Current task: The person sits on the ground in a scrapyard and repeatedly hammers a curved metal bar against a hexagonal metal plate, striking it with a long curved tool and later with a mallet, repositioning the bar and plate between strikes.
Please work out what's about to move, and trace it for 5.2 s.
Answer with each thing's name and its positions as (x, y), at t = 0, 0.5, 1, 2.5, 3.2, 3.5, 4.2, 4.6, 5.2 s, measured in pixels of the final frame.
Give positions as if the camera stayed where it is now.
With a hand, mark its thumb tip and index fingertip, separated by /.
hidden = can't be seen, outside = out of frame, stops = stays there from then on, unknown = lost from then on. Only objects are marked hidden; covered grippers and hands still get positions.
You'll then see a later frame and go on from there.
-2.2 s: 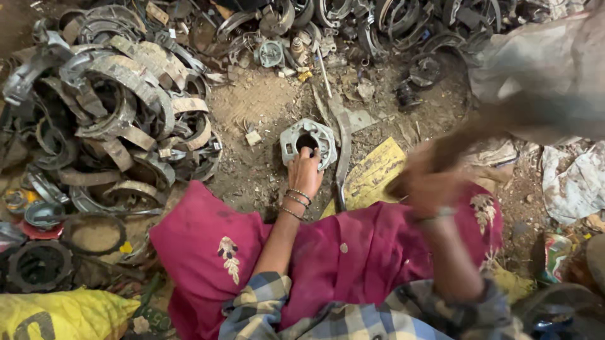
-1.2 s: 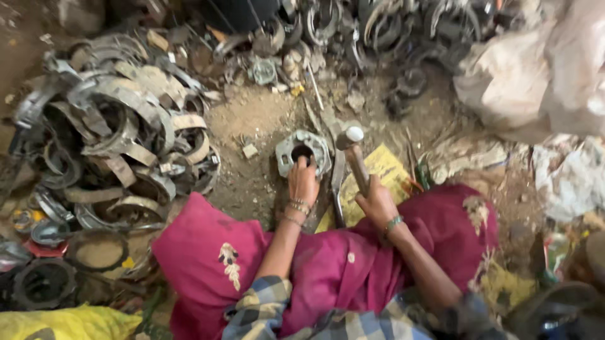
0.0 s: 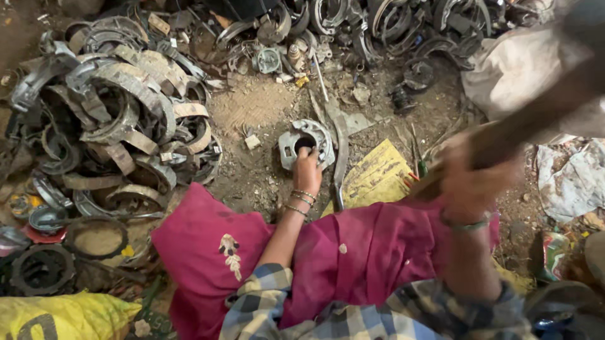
wooden-handled hammer: (529, 115) (371, 150) (524, 141) (409, 162) (411, 166) (412, 164) (408, 169) stops
curved metal brake shoe: (320, 138) (319, 136) (320, 133) (299, 130) (292, 129) stops
left hand: (321, 163)/(317, 147) (317, 153)/(320, 147) (321, 159)/(318, 144) (305, 157)/(297, 141) (295, 162)/(292, 138) (295, 167)/(295, 147) (289, 186)/(295, 155) (284, 194)/(291, 172) (288, 188)/(290, 169)
right hand: (455, 143)/(481, 131) (363, 182)/(379, 174) (442, 142)/(461, 136) (395, 160)/(393, 163) (379, 160)/(380, 159) (378, 155)/(390, 149) (343, 166)/(342, 160) (335, 172)/(336, 163) (334, 182)/(333, 173)

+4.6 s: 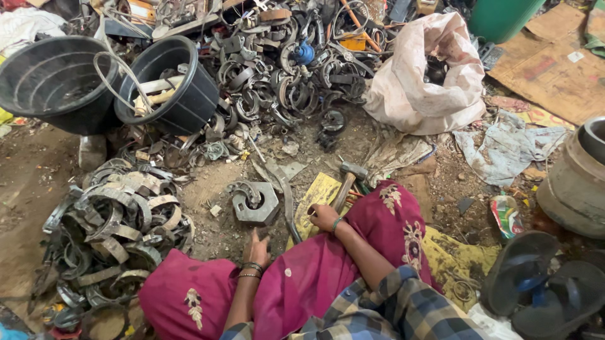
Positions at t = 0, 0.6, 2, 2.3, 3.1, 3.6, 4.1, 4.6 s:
long curved sickle blade: (287, 198) (287, 198) (294, 196) (299, 195) (286, 191) (296, 189) (310, 162) (279, 196)
curved metal brake shoe: (247, 190) (247, 190) (255, 198) (257, 199) (267, 197) (264, 204) stops
left hand: (272, 251)/(272, 230) (274, 245)/(271, 228) (248, 186)/(249, 181) (252, 192)/(255, 179) (269, 211)/(260, 200) (267, 219)/(256, 205) (272, 213)/(255, 196) (269, 214)/(259, 200)
right hand: (301, 215)/(301, 208) (305, 224)/(303, 217) (299, 219)/(300, 221) (305, 216)/(303, 222) (308, 217)/(301, 210) (313, 217)/(304, 209) (312, 214)/(318, 191) (305, 228)/(307, 213)

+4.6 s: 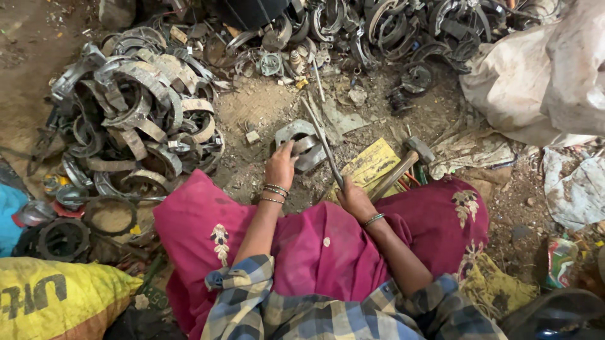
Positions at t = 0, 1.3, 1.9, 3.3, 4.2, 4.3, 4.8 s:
long curved sickle blade: (325, 146) (514, 120) (532, 118) (533, 102) (335, 149) (345, 148) (506, 113)
curved metal brake shoe: (302, 145) (317, 148) (317, 151) stops
left hand: (298, 155)/(293, 137) (307, 158)/(305, 145) (305, 159)/(305, 151) (305, 157)/(307, 149) (304, 156)/(305, 150) (304, 157)/(305, 148) (303, 162)/(304, 154)
right hand: (331, 185)/(340, 171) (411, 141)/(406, 141) (453, 139)/(450, 134) (455, 121)/(482, 108) (365, 180)/(370, 175) (350, 182)/(358, 179) (364, 150)/(375, 147)

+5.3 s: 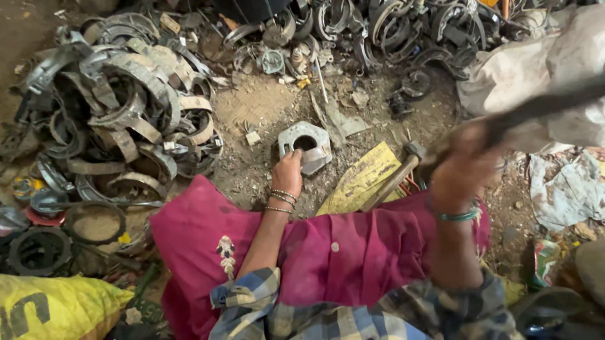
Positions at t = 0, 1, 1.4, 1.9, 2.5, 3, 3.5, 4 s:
long curved sickle blade: (539, 107) (339, 147) (518, 103) (368, 121) (347, 142) (531, 168) (527, 107) (402, 114)
right hand: (467, 136)/(476, 128) (362, 179)/(359, 178) (428, 152)/(439, 144) (359, 180)/(367, 176) (355, 186)/(360, 182) (420, 160)/(418, 158) (444, 151)/(442, 152) (386, 176)/(396, 168)

